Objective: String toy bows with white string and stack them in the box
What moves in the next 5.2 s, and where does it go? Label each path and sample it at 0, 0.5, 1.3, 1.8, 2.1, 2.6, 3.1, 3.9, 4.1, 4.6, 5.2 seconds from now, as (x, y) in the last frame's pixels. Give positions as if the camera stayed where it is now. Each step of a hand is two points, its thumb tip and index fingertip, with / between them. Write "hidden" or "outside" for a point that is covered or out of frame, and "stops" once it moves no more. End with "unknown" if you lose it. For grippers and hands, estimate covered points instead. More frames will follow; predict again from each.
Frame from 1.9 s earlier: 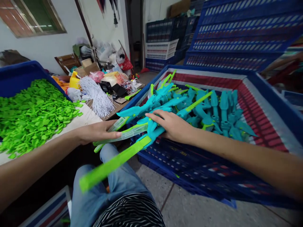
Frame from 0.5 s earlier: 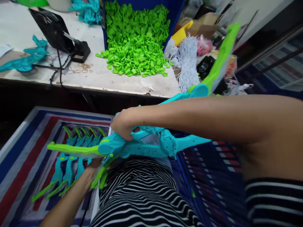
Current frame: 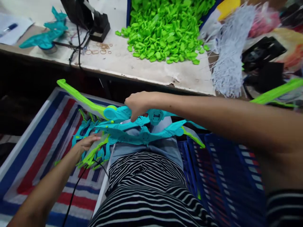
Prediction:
teal and green toy bow: (155, 115) (155, 125) (159, 124) (159, 125) (148, 121) (146, 119) (166, 107) (168, 109) (154, 113) stops
teal and green toy bow: (140, 125) (139, 121) (144, 123) (144, 123) (146, 127) (148, 134) (152, 135) (158, 140) (158, 140) (154, 138) (153, 137)
teal and green toy bow: (145, 136) (142, 135) (144, 138) (149, 135) (151, 140) (152, 148) (157, 151) (158, 151) (158, 151) (157, 150) (153, 149)
left hand: (101, 137)/(103, 137) (106, 115)/(107, 124) (117, 139)/(118, 138) (146, 137)/(144, 133) (149, 134)/(150, 128) (154, 150)/(145, 139) (156, 159)/(158, 142) (160, 112)/(161, 99) (157, 117)/(153, 104) (159, 117)/(156, 101) (156, 110)/(152, 104)
right hand: (133, 122)/(134, 115) (136, 126)/(136, 119) (138, 122)/(139, 119) (143, 121)/(139, 118) (140, 129)/(133, 122) (151, 123)/(147, 112) (166, 117)/(169, 113) (148, 109)/(147, 108) (144, 118)/(142, 119) (153, 150)/(150, 133) (170, 62)/(170, 63)

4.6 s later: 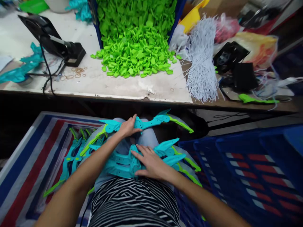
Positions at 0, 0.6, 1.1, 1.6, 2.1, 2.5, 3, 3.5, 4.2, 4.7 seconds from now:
small green plastic cap: hidden hidden (149, 87) (153, 83) (159, 88) (157, 91) (155, 94) (141, 122) (138, 124) (135, 125)
left hand: (140, 129)/(136, 114) (137, 123)/(134, 117) (138, 125)/(137, 116) (138, 124)/(137, 116) (139, 124)/(138, 116) (140, 124)/(139, 115) (141, 121)/(140, 120) (143, 117)/(143, 119) (144, 120)/(140, 120) (138, 118)/(136, 115)
right hand: (133, 169)/(130, 149) (143, 76)/(143, 77) (147, 87)/(145, 86) (150, 85)/(148, 80) (159, 89)/(156, 86) (155, 95)/(151, 91) (155, 96)/(153, 95) (140, 125)/(138, 123) (136, 128)/(136, 116) (180, 79)/(176, 83)

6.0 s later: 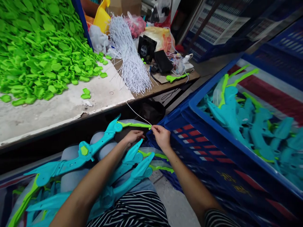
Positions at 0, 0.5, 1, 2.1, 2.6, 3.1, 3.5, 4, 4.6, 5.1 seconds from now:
teal and green toy bow: (85, 153) (85, 153) (84, 151) (94, 141) (91, 145) (94, 145) (89, 150) (91, 147) (89, 148) (87, 149)
white string: (139, 115) (137, 116) (107, 137) (79, 164) (75, 162) (76, 167) (72, 180) (63, 177) (81, 174) (72, 182)
left hand: (144, 133)/(144, 134) (152, 131)/(150, 134) outside/(2, 174) outside outside outside outside outside outside outside
right hand: (152, 127)/(150, 128) (149, 128)/(146, 127) (145, 126)/(147, 114) (64, 163)/(52, 159) (65, 163)/(53, 159) (67, 163)/(56, 158) outside outside outside outside

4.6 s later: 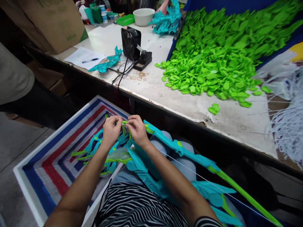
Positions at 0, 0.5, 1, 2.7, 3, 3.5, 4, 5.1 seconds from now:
teal and green toy bow: (180, 148) (181, 149) (181, 151) (181, 148) (182, 149) (185, 152) (183, 150) (112, 124)
white string: (192, 171) (194, 173) (196, 174) (185, 129) (189, 131) (192, 133) (187, 131) (104, 96)
small green plastic cap: (213, 111) (213, 111) (213, 111) (227, 122) (228, 124) (184, 151) (180, 152) (110, 126)
left hand: (123, 119)/(123, 120) (127, 120)/(125, 122) (127, 124)/(126, 123) (183, 149)/(181, 141) (185, 146)/(182, 142) (189, 146)/(184, 147) (188, 153)/(181, 147) (104, 131)/(107, 116)
right hand: (126, 124)/(126, 126) (126, 120)/(121, 119) (126, 121)/(124, 123) (230, 121)/(226, 125) (230, 127)/(227, 123) (184, 156)/(182, 151) (179, 152)/(187, 142) (151, 137)/(146, 130)

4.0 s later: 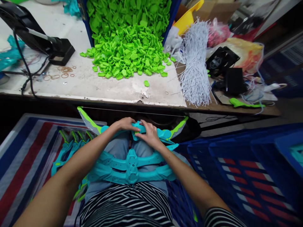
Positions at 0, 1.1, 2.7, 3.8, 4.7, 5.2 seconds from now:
teal and green toy bow: (137, 131) (40, 147) hidden hidden hidden hidden
teal and green toy bow: (132, 159) (132, 159) (140, 147) (134, 132) stops
white string: (134, 112) outside hidden hidden hidden hidden
small green plastic cap: (136, 133) (30, 155) hidden hidden hidden hidden
small green plastic cap: (146, 83) (146, 83) (146, 83) (150, 87) (153, 92) (134, 132)
left hand: (140, 131)/(135, 128) (30, 162)/(26, 142) unknown
right hand: (135, 133)/(138, 121) (84, 141)/(78, 135) (115, 145)/(122, 143) (153, 85)/(151, 90) (152, 94)/(149, 94) (134, 136)/(130, 134)

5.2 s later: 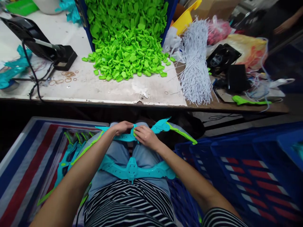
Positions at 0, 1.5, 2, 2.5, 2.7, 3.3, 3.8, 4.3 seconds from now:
small green plastic cap: hidden (157, 88) (156, 93) (142, 116) (135, 134) (135, 135) (137, 135) (136, 138)
left hand: (137, 127)/(136, 129) (134, 136)/(141, 129) (139, 129)/(135, 131) (136, 129)/(135, 132) (136, 129)/(136, 132) (135, 131)/(135, 132) (137, 133)/(135, 132) (139, 135)/(135, 132)
right hand: (134, 137)/(131, 135) (157, 90)/(157, 89) (155, 95)/(154, 91) (142, 118)/(141, 115) (133, 139)/(132, 136) (134, 137)/(134, 133) (136, 139)/(135, 125) (135, 140)/(133, 123)

